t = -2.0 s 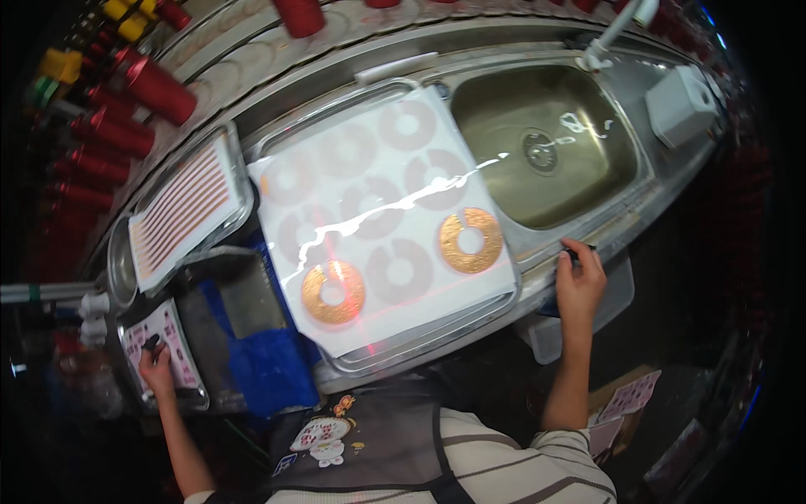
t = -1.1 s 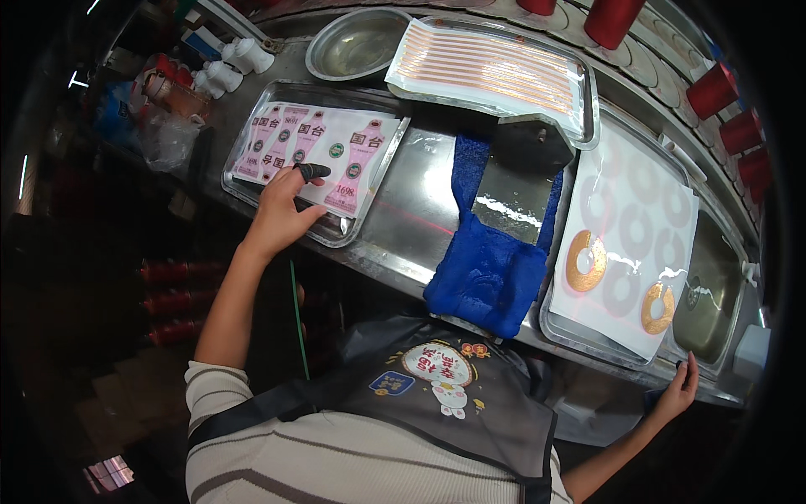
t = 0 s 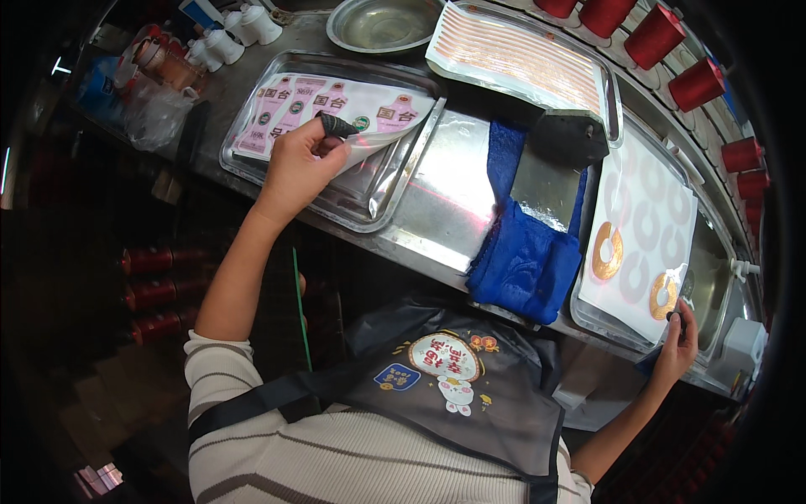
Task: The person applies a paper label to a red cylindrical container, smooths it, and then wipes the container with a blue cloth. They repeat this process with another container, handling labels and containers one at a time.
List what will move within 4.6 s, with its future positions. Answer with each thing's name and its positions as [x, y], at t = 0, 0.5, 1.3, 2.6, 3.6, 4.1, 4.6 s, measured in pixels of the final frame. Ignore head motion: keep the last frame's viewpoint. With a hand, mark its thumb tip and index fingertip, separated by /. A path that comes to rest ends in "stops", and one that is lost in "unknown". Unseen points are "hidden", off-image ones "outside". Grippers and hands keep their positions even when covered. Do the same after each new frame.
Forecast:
stack of pink label sheets: [334, 120] [326, 106] [312, 80] [309, 77] [335, 127] stops
dark blue scraper card: [650, 363] [643, 349] [617, 343] [604, 341] stops
left hand: [346, 150]/[349, 135] [296, 94]/[295, 85] [259, 61]/[259, 54] [254, 48]/[251, 44] [351, 179]/[357, 166] [363, 190]/[354, 182] [381, 196]/[365, 178]
right hand: [677, 317]/[682, 302] [670, 297]/[674, 280] [636, 283]/[640, 263] [620, 284]/[621, 266] stops

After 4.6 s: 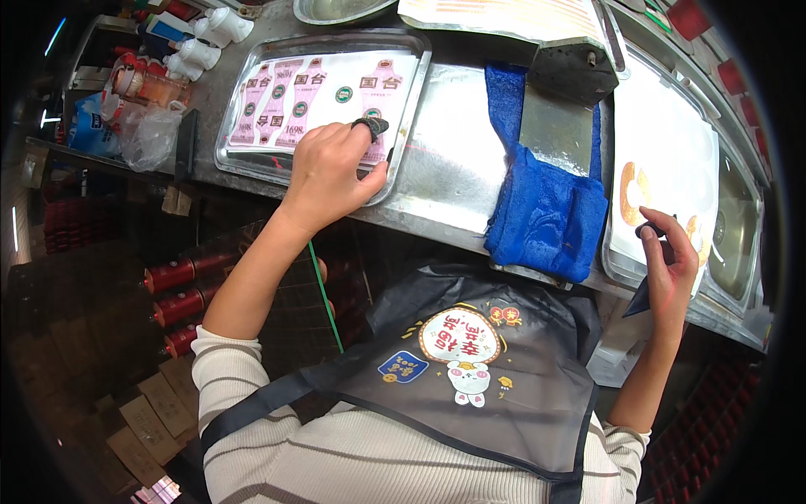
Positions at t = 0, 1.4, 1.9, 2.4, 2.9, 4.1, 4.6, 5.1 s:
stack of pink label sheets: [321, 101] [335, 88] [334, 94] [334, 87] [327, 81] [327, 98] [331, 94] [301, 70]
left hand: [379, 165]/[359, 149] [339, 125]/[343, 102] [347, 127]/[352, 109] [297, 97]/[315, 86] [278, 92]/[295, 80] [368, 163]/[350, 151] [336, 130]/[336, 121] [253, 63]/[253, 62]

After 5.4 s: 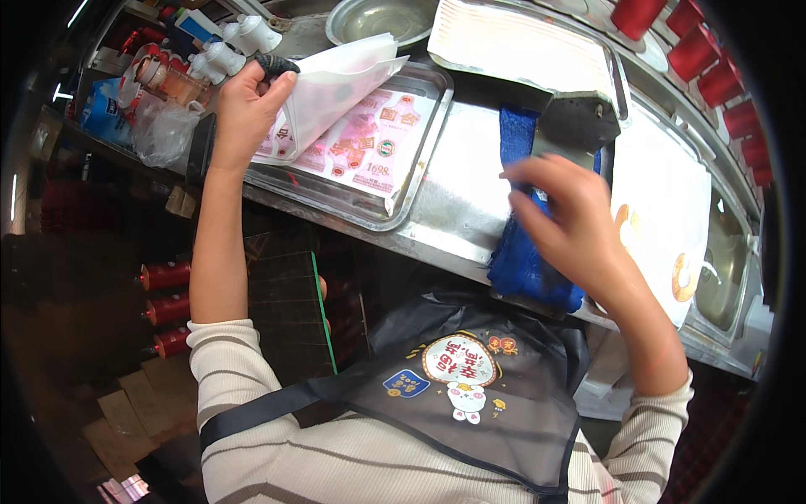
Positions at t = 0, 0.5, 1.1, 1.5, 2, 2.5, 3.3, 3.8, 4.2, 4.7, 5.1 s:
stack of pink label sheets: [330, 91] [328, 86] [326, 88] [339, 89] [328, 130] stops
pink label decal: [388, 141] [388, 141] [386, 136] [381, 135] [438, 99] [437, 125] [452, 136] [452, 167] [447, 166] [411, 168] [377, 204]
dark blue scraper card: [544, 256] [415, 160] [420, 162] [456, 156] [558, 141] [554, 166] [549, 199] [517, 226] [526, 239] [524, 271] [510, 286]
left hand: [286, 78]/[286, 75] [305, 67]/[304, 66] [307, 62]/[299, 70] [315, 69]/[313, 66] [377, 132]/[361, 131] [411, 161]/[395, 101] [422, 156]/[420, 146] [433, 170]/[430, 161] [408, 155]/[411, 153] [344, 140]/[350, 134] [310, 192]/[315, 179]
right hand: [521, 196]/[511, 177] [384, 126]/[386, 115] [379, 123]/[381, 116] [375, 108]/[384, 108] [485, 67]/[479, 74] [492, 98]/[475, 93] [492, 124]/[474, 134] [467, 161]/[475, 128] [478, 190]/[479, 141] [475, 220]/[470, 189] [455, 228]/[452, 224]

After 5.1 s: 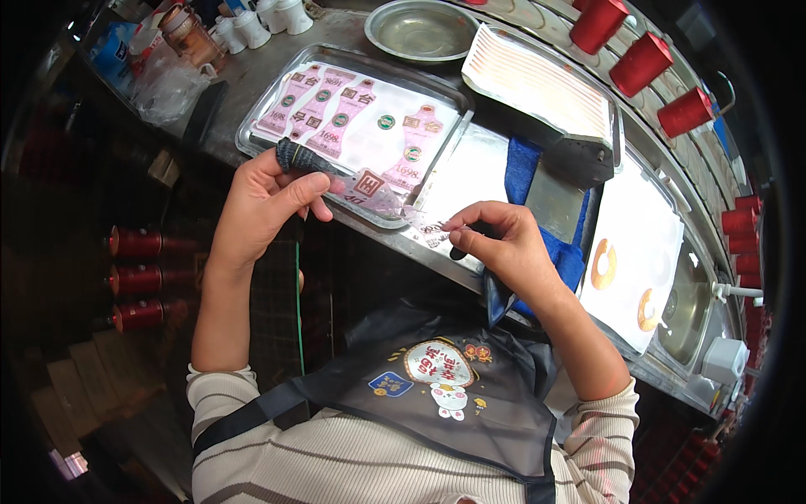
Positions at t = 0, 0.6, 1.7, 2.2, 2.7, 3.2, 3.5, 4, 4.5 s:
pink label decal: [384, 202] [375, 196] [374, 155] [358, 152] [380, 144] [385, 148] [390, 144] [393, 144] [397, 145]
dark blue scraper card: [495, 297] [495, 279] [476, 226] [439, 290] [465, 169] [459, 156] [465, 155] [456, 157] [463, 155]
left hand: [325, 176]/[329, 165] [316, 177]/[320, 168] [322, 160]/[316, 145] [327, 122]/[329, 108] [345, 178]/[330, 149] [357, 176]/[345, 154] [359, 169]/[348, 148] [364, 171]/[357, 152] [372, 171]/[364, 155]
right hand: [451, 237]/[448, 234] [444, 219]/[435, 226] [428, 162]/[420, 158] [399, 222]/[394, 196] [427, 121]/[428, 114] [429, 118]/[427, 108] [436, 111]/[430, 101] [434, 112]/[426, 103] [439, 106]/[430, 94]

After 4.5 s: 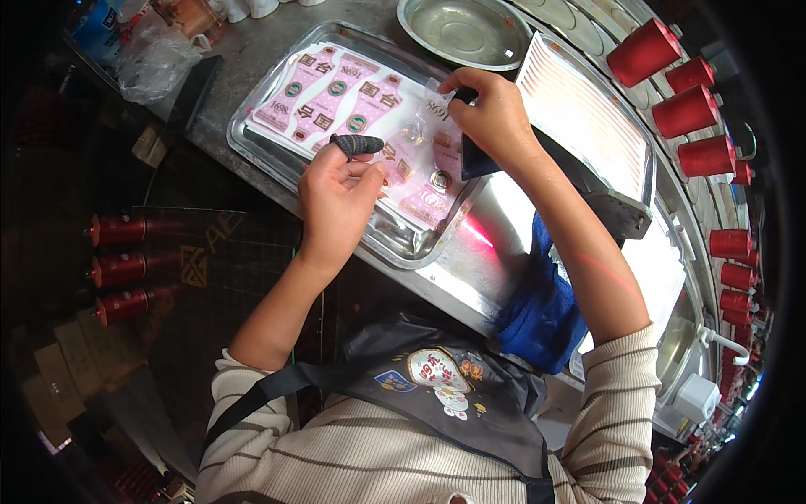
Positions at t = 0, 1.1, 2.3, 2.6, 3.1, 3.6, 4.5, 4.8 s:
pink label decal: [409, 141] [409, 142] [409, 145] [408, 147] [409, 146] [407, 148] [404, 135] [393, 137]
dark blue scraper card: [476, 157] [469, 159] [467, 157] [468, 158] [466, 157] [462, 159] [575, 327] [577, 352]
left hand: [381, 168]/[374, 150] [369, 169]/[365, 149] [377, 173]/[369, 166] [379, 175]/[368, 170] [377, 181]/[367, 169] [375, 180]/[360, 175] [388, 175]/[370, 168] [378, 173]/[355, 164]
right hand: [458, 104]/[448, 88] [449, 109]/[440, 95] [441, 104]/[434, 93] [438, 104]/[433, 93] [436, 104]/[433, 95] [440, 102]/[436, 90] [578, 252]/[576, 229] [590, 290]/[593, 272]

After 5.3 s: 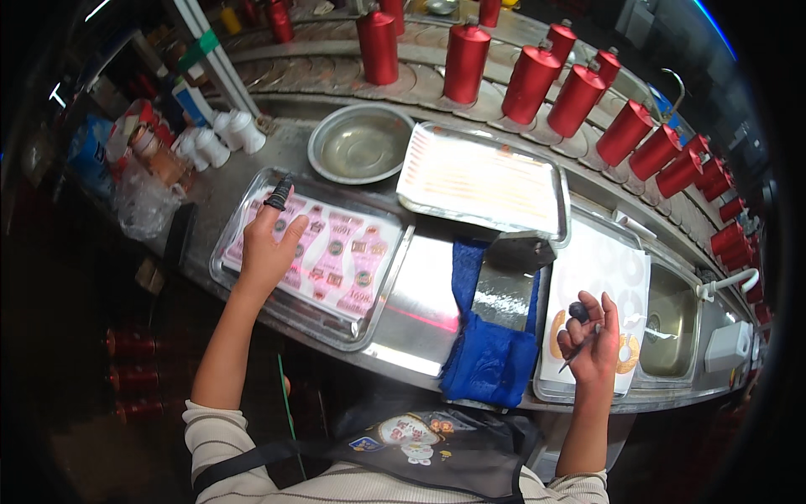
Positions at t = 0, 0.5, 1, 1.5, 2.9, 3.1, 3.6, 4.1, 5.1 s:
dark blue scraper card: [574, 353] [560, 352] [554, 363] hidden [617, 256] [623, 280] [570, 390] [526, 413] hidden
red cylindrical bottle: [379, 48] [421, 40] [437, 74] [460, 283] [450, 291] [452, 288] [452, 280] stops
gold ring decal: [562, 335] [562, 335] [562, 335] [562, 335] [594, 233] [610, 245] [558, 326] [489, 356] [463, 276]
left hand: [301, 220]/[289, 192] [436, 15]/outside [454, 55]/[413, 11] [466, 294]/[430, 219] [463, 341]/[444, 254] [466, 338]/[449, 250] [444, 391]/[435, 353] [446, 359]/[438, 330] [448, 300]/[428, 238]
right hand: [606, 294]/[583, 296] [568, 342]/[574, 327] [558, 344]/[560, 333] [480, 377]/[505, 320] [601, 232]/[607, 232] [614, 245]/[616, 246] [562, 335]/[559, 307] [513, 361]/[522, 324] [485, 283]/[505, 210]

